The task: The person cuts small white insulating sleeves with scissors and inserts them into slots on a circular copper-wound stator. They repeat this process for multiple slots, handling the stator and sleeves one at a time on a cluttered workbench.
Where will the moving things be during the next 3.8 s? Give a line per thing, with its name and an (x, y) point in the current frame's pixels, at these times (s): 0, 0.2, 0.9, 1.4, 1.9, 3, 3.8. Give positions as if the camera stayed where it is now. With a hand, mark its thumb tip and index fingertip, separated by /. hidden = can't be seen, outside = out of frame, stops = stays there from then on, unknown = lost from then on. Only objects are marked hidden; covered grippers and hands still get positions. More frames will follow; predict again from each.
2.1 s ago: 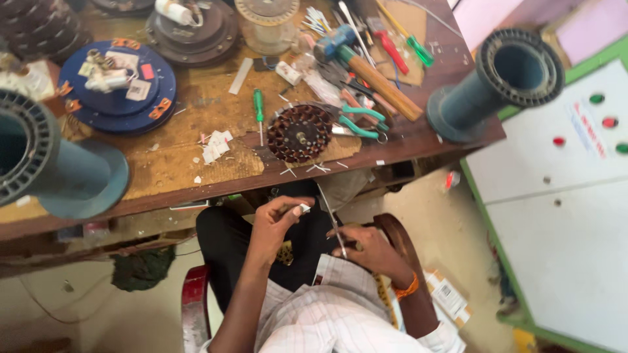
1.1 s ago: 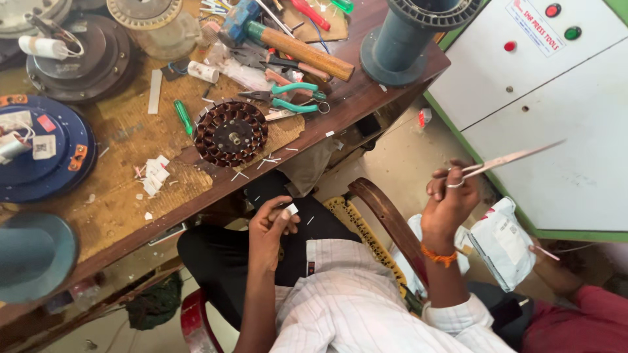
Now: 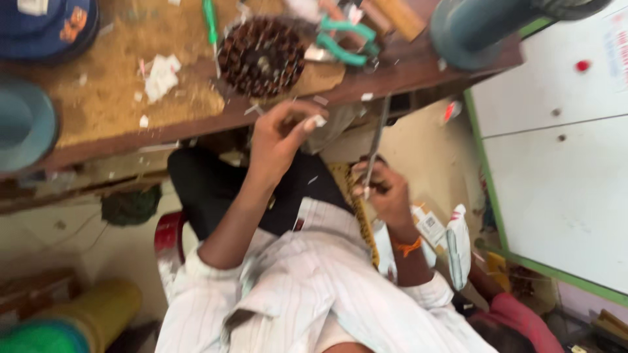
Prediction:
steel scissors: (376, 145) (382, 146) (344, 164) (347, 162) (384, 142) (331, 173) (334, 178)
small white insulating sleeve piece: (319, 122) (334, 117) (328, 129) (327, 125) (317, 152) (300, 152) (320, 147)
left hand: (313, 125)/(315, 116) (328, 121)/(329, 108) (326, 122)/(324, 121) (324, 119)/(325, 117) (314, 152)/(316, 151) (298, 151)/(292, 145) (314, 143)/(318, 138)
right hand: (353, 188)/(356, 169) (358, 194)/(356, 172) (340, 212)/(333, 196) (333, 212)/(333, 202) (359, 188)/(346, 169) (327, 218)/(328, 190) (330, 233)/(321, 200)

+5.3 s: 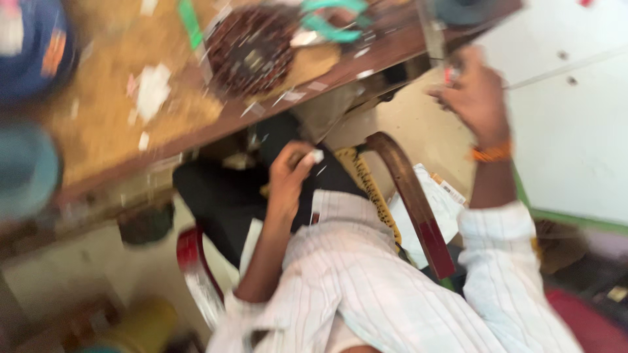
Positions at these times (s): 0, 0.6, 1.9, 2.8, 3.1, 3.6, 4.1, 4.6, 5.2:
steel scissors: (434, 39) (411, 20) stops
small white insulating sleeve piece: (317, 156) (302, 161) (322, 156) (320, 130) (320, 130) (325, 123) (324, 128) (322, 119) (322, 112)
left hand: (313, 157)/(313, 153) (300, 161)/(294, 159) (318, 155)/(321, 152) (314, 130)/(312, 130) (316, 133)/(310, 132) (317, 130)/(318, 124) (320, 130)/(321, 127) (317, 123)/(316, 117) (324, 128)/(318, 114)
right hand: (429, 87)/(452, 64) (344, 93)/(345, 79) (323, 160)/(331, 149) (325, 127)/(321, 119) (324, 128)/(321, 122) (328, 124)/(324, 119) (329, 129)/(330, 122) (328, 120)/(326, 112) (326, 111)/(324, 107)

